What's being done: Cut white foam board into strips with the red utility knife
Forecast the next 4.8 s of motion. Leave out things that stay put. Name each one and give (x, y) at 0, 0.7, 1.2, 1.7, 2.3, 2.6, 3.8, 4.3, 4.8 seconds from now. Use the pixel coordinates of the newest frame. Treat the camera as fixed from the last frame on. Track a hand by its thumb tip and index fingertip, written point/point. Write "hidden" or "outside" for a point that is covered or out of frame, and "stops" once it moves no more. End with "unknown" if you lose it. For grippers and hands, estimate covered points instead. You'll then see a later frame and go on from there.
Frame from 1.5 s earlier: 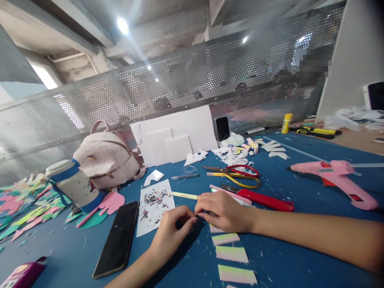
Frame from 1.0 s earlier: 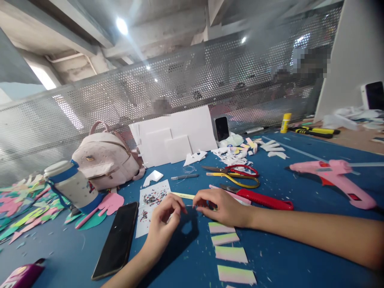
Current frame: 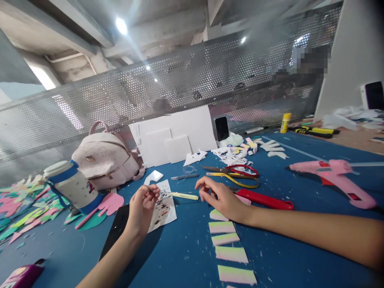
thin clear string: (179, 202) (179, 202) (183, 209) (187, 221) (187, 218) (188, 218) (196, 210) (198, 207) hidden
left hand: (151, 186)/(148, 196) (152, 186)/(149, 197) (162, 193)/(156, 205) (178, 198)/(178, 210) (181, 203)/(177, 190) (183, 204)/(180, 199) (188, 213)/(189, 216) (189, 217)/(193, 223) (186, 212)/(189, 219)
right hand: (200, 191)/(197, 190) (201, 192)/(199, 193) (201, 200)/(195, 202) stops

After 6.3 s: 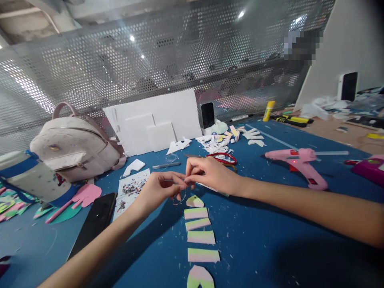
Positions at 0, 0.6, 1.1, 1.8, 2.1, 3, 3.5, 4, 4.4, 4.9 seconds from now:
thin clear string: (179, 201) (179, 199) (167, 189) (172, 196) hidden hidden hidden hidden hidden (177, 198)
segmented pink and green foam fish: (200, 237) (200, 237) (201, 237) (194, 196) (195, 200) (195, 201) (193, 201) (192, 201) (186, 203) (191, 201)
left hand: (187, 188)/(187, 191) (185, 180)/(185, 182) (173, 174)/(175, 174) (178, 181)/(183, 187) (178, 184)/(186, 190) (178, 186)/(187, 188) (179, 185)/(188, 190) (178, 183)/(185, 187) (179, 180)/(185, 183) (177, 181)/(183, 184)
right hand: (184, 181)/(190, 179) (184, 174)/(186, 174) (197, 210)/(193, 200) (190, 170)/(186, 160) (190, 179)/(190, 167) (189, 179)/(191, 170) (187, 180)/(189, 174) (186, 178)/(183, 178) (187, 177)/(187, 175) (185, 174)/(185, 175)

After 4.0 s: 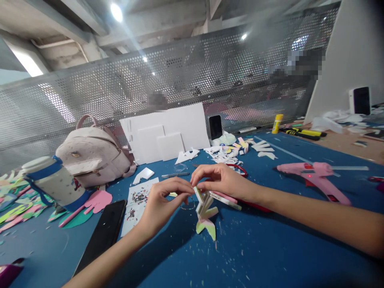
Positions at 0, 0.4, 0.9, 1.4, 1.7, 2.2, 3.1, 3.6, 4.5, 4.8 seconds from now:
thin clear string: hidden hidden (188, 208) (188, 207) (188, 206) (189, 203) (182, 218) (188, 212) (195, 204) (196, 204)
left hand: (189, 193)/(196, 196) (190, 189)/(197, 192) (188, 190)/(195, 193) (190, 190)/(195, 194) (189, 192)/(196, 195) (189, 192)/(198, 196) (190, 205)/(195, 210) (191, 213)/(200, 218) (190, 208)/(197, 212) (189, 208)/(195, 217)
right hand: (197, 188)/(194, 188) (198, 187)/(198, 185) (196, 184)/(196, 185) (197, 186)/(197, 187) (196, 185)/(198, 188) (197, 183)/(200, 189) (198, 185)/(200, 190) (200, 187)/(204, 191) (203, 184)/(206, 188) (203, 184)/(205, 189)

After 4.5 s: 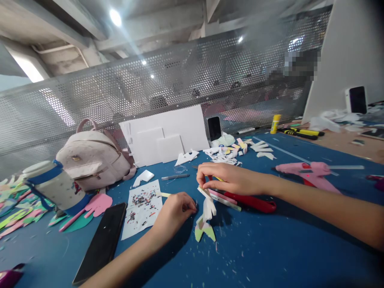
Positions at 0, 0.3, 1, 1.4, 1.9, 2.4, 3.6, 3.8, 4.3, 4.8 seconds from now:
thin clear string: (196, 206) (196, 206) (193, 203) (194, 203) (193, 204) (185, 186) (189, 191) (190, 192) (183, 200) hidden
left hand: (191, 209)/(197, 214) (190, 210)/(195, 218) (190, 207)/(195, 199) (190, 206)/(193, 209) (184, 205)/(190, 211) (178, 185)/(180, 190) (184, 189)/(185, 195) (184, 190)/(187, 194) (186, 189)/(186, 194) (190, 196)/(194, 200)
right hand: (203, 185)/(205, 190) (202, 186)/(205, 190) (203, 188)/(206, 192) (203, 189)/(207, 193) (203, 190)/(206, 194) (200, 175)/(202, 179) (198, 184)/(200, 187) (197, 187)/(198, 189) (197, 186)/(195, 186) (199, 193)/(194, 183)

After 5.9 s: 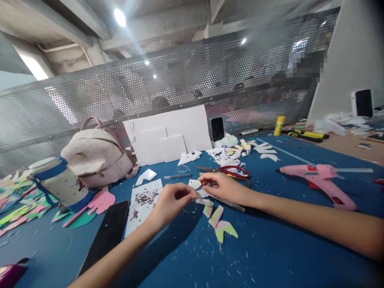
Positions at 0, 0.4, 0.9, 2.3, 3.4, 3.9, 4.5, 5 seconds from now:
thin clear string: (190, 210) (185, 205) (188, 204) (190, 203) hidden hidden hidden (192, 201)
segmented pink and green foam fish: (211, 210) (208, 206) (203, 213) (203, 211) (202, 212) (203, 212) (202, 211) (206, 210)
left hand: (196, 195)/(196, 199) (191, 188)/(188, 195) (193, 192)/(191, 198) (194, 196)/(191, 201) (192, 196)/(193, 201) (191, 197)/(193, 202) (193, 194)/(193, 198) (189, 187)/(188, 190)
right hand: (201, 188)/(197, 186) (206, 186)/(196, 179) (201, 190)/(195, 192) (204, 188)/(196, 186) (200, 195)/(198, 198) (203, 196)/(202, 192) (200, 191)/(200, 194) (201, 186)/(195, 184)

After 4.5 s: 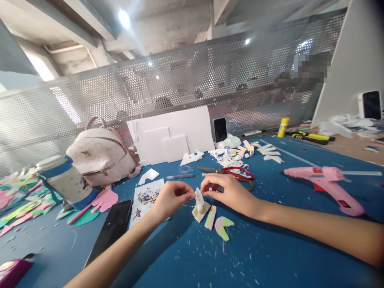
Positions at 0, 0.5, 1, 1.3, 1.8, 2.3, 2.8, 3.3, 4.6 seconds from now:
thin clear string: hidden (195, 202) (183, 200) (183, 189) (185, 176) (184, 179) (184, 187) (187, 181) (174, 186)
segmented pink and green foam fish: (205, 212) (209, 211) (197, 189) (189, 203) (197, 196) (192, 191) (188, 201) (189, 212) (189, 231)
left hand: (196, 195)/(195, 199) (192, 187)/(191, 190) (186, 181)/(185, 186) (183, 177)/(183, 181) (183, 176)/(183, 181) (183, 177)/(182, 183) (181, 178)/(179, 182) (181, 175)/(179, 180) (178, 171)/(178, 173)
right hand: (203, 192)/(203, 194) (204, 186)/(198, 185) (192, 165)/(181, 164) (187, 164)/(178, 161) (189, 160)/(179, 157) (184, 163)/(176, 158) (186, 157)/(180, 154) (188, 154)/(180, 151) (177, 167)/(161, 167)

